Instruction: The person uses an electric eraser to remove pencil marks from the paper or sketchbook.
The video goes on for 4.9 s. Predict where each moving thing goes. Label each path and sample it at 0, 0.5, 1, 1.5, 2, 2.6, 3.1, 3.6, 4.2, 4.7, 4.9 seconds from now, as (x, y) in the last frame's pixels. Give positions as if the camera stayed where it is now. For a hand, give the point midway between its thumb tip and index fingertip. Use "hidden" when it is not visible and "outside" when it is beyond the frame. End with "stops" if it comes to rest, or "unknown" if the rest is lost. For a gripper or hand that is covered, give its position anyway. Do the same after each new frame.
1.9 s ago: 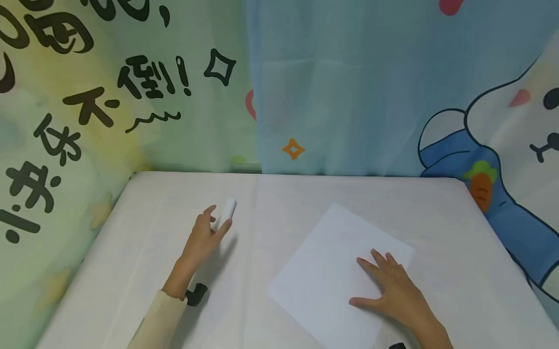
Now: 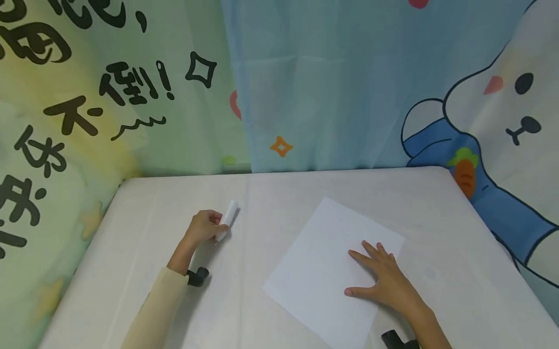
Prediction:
white electric eraser: (227, 219) (245, 213) (261, 204) (271, 200) (282, 194) (305, 197) (308, 192) (315, 200) stops
left hand: (247, 219) (265, 212) (283, 206) (295, 203) (307, 198) (327, 200) (330, 195) (334, 201) stops

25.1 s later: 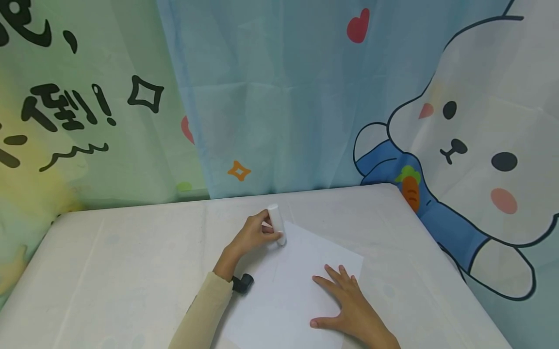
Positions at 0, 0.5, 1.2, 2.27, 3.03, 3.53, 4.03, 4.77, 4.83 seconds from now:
left hand: (297, 224) (297, 226) (297, 228) (296, 231) (296, 233) stops

